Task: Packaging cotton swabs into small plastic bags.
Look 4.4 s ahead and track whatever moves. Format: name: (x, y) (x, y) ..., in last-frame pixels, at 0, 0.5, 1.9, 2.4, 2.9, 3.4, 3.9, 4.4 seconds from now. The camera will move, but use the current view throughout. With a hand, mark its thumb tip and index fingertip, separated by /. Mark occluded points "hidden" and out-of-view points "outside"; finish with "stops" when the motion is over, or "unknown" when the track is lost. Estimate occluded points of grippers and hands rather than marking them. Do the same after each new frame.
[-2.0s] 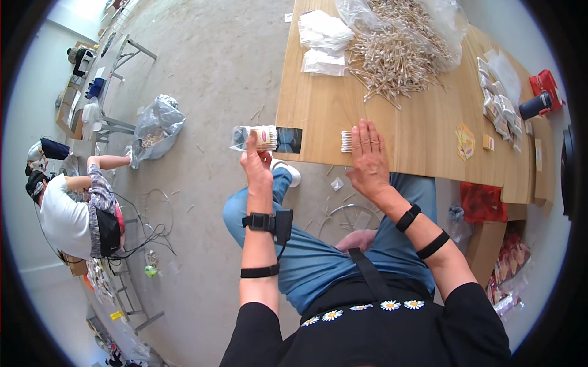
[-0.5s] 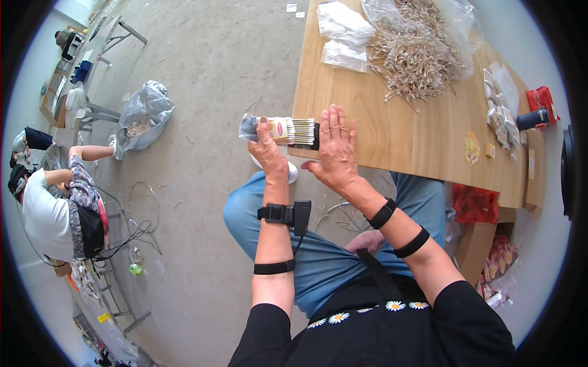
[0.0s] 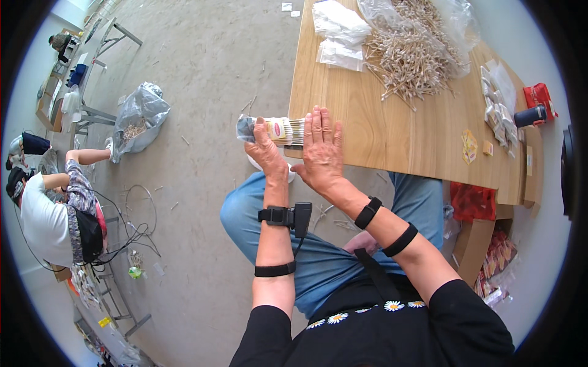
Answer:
left hand: (258, 120)/(263, 123) (259, 121)/(264, 124) (244, 119)/(249, 122) (247, 126)/(254, 126) (270, 120)/(271, 122) (254, 118)/(257, 124) (255, 117)/(256, 123) (262, 119)/(261, 123)

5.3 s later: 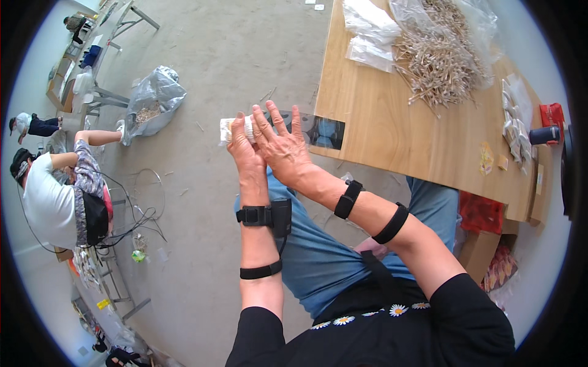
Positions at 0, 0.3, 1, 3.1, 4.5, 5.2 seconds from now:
small labeled plastic bag of cotton swabs: (238, 130) (242, 148) (370, 170) (436, 215) (440, 206) (435, 209)
left hand: (238, 116)/(242, 117) (236, 133)/(242, 138) (361, 139)/(358, 146) (432, 199)/(439, 173) (432, 203)/(438, 194) (429, 203)/(438, 189)
right hand: (272, 150)/(254, 118) (288, 148)/(290, 127) (403, 178)/(400, 180) (453, 208)/(459, 205) (416, 233)/(413, 217) (412, 231)/(413, 224)

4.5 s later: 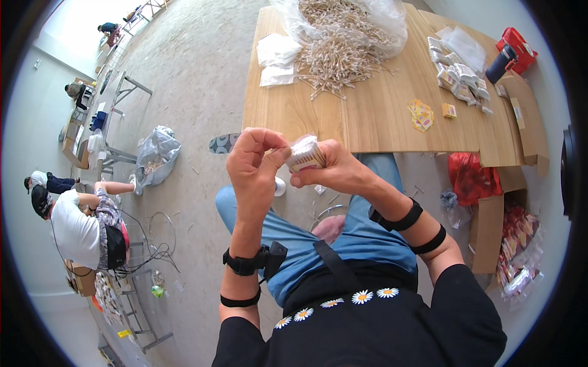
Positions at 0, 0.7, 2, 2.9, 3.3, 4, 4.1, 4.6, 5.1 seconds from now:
left hand: (286, 151)/(278, 142) (289, 154)/(284, 140) (287, 148)/(284, 133) (280, 160)/(275, 144) (288, 161)/(285, 143) (287, 158)/(284, 141) (285, 164)/(283, 147) (279, 159)/(270, 147) (263, 153)/(260, 137)
right hand: (294, 183)/(291, 172) (296, 184)/(297, 179) (297, 186)/(297, 177) (298, 182)/(297, 175) (300, 189)/(301, 181) (303, 190)/(304, 181) (304, 188)/(305, 181) (306, 176)/(304, 168) (316, 150)/(310, 148)

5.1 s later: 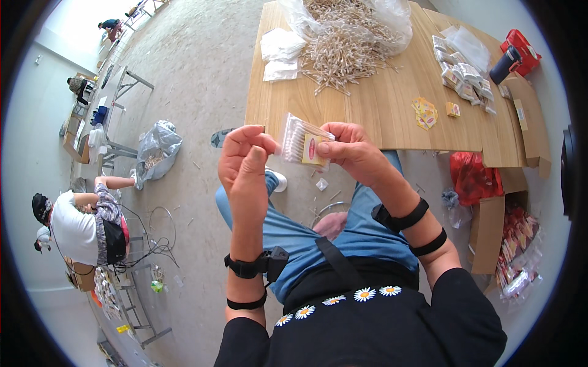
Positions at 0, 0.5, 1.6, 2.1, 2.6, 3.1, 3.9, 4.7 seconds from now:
small labeled plastic bag of cotton swabs: (306, 144) (318, 156) (310, 154) (309, 155) (299, 162) (295, 161) (296, 156) (384, 129)
left hand: (266, 148)/(263, 131) (310, 168)/(304, 154) (278, 143)/(299, 150) (276, 141)/(292, 157) (248, 136)/(286, 144) (241, 145)/(287, 146) (262, 144)/(285, 153) (299, 141)/(304, 149)
right hand: (320, 145)/(314, 143) (324, 145)/(312, 148) (321, 127)/(322, 134) (322, 124)/(328, 143) (316, 137)/(329, 149) (314, 130)/(327, 141) (301, 139)/(328, 153) (374, 116)/(382, 125)

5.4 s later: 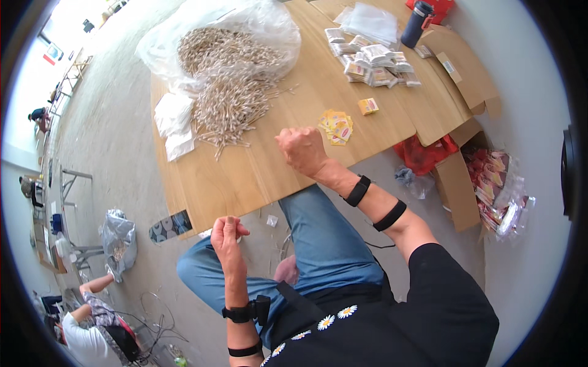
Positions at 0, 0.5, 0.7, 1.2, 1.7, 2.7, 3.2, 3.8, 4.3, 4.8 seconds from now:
small labeled plastic bag of cotton swabs: (289, 147) (365, 62) (336, 61) stops
small empty clear plastic bag: hidden hidden hidden hidden hidden (181, 147) (196, 164) (198, 168) (203, 176) (220, 205)
left hand: (229, 217)/(238, 223) (234, 210)/(238, 216) (235, 211)/(238, 217) (218, 200)/(217, 201) (180, 137)/(168, 127) (191, 156)/(185, 155) (194, 168)/(184, 170) (179, 151)/(169, 156) (198, 176)/(190, 178) (215, 223)/(204, 219)
right hand: (280, 139)/(288, 143) (366, 53)/(369, 63) (347, 66)/(346, 76) (332, 137)/(341, 143) (327, 174)/(336, 175) (326, 173)/(337, 176) (325, 172)/(335, 174) (324, 172)/(334, 174) (325, 172)/(334, 173) (243, 220)/(248, 220)

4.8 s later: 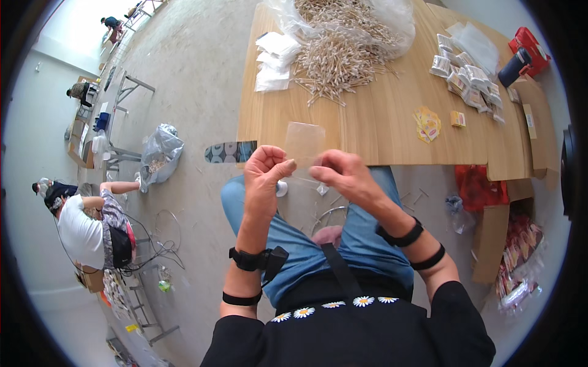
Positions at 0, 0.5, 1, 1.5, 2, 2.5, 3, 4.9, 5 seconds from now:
small empty clear plastic bag: (304, 147) (262, 191) (240, 190) (228, 199) (224, 202) (223, 201) (224, 201) (238, 202) (238, 202)
left hand: (291, 161)/(281, 154) (285, 214)/(279, 199) (261, 211)/(256, 210) (248, 206)/(246, 206) (237, 199)/(239, 208) (238, 197)/(240, 206) (236, 198)/(241, 208) (246, 205)/(237, 202) (246, 204)/(237, 201)
right hand: (320, 170)/(323, 172) (275, 206)/(288, 202) (258, 202)/(270, 201) (253, 200)/(258, 201) (254, 205)/(256, 204) (254, 200)/(254, 204) (255, 202)/(253, 205) (249, 214)/(249, 206) (250, 212)/(250, 208)

